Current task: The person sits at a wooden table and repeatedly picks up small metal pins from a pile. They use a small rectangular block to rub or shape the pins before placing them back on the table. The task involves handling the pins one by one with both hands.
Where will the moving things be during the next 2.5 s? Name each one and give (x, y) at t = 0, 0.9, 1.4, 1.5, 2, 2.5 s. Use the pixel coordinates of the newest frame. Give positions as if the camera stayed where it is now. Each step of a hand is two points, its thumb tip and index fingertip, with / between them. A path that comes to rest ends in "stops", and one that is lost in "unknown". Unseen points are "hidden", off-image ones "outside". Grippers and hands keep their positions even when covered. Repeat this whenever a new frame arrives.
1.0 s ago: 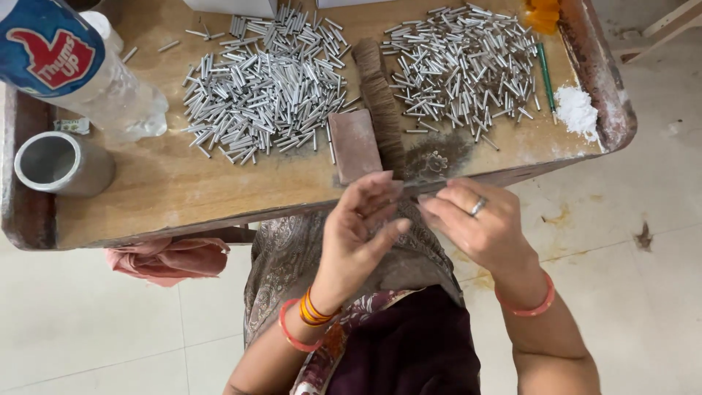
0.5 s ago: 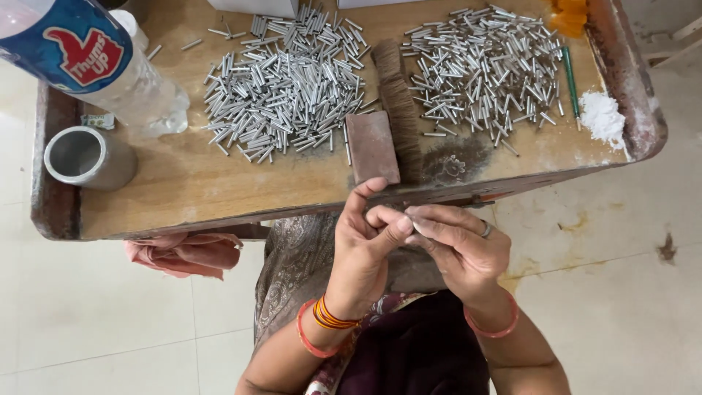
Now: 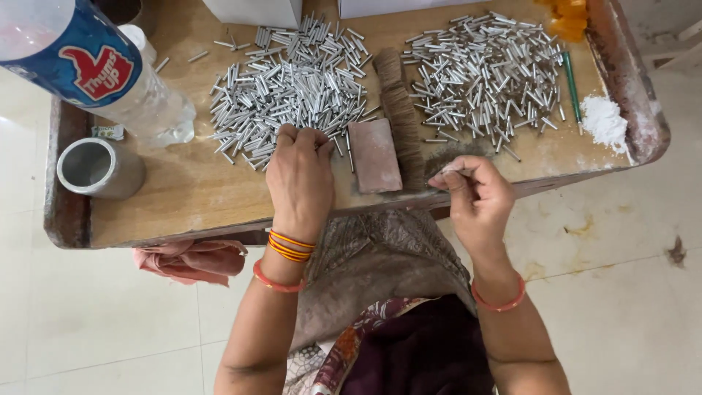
small silver metal pin: hidden (408, 217) (396, 217) (392, 216) (387, 220) hidden
left hand: (326, 145)/(321, 144) (400, 223)/(356, 190) (382, 217)/(345, 204) (381, 218)/(343, 202) (382, 225)/(334, 199) (412, 202)/(377, 158)
right hand: (450, 168)/(451, 168) (420, 214)/(422, 210) (405, 230)/(409, 190) (400, 224)/(402, 211) (394, 232)/(397, 221) (455, 158)/(485, 120)

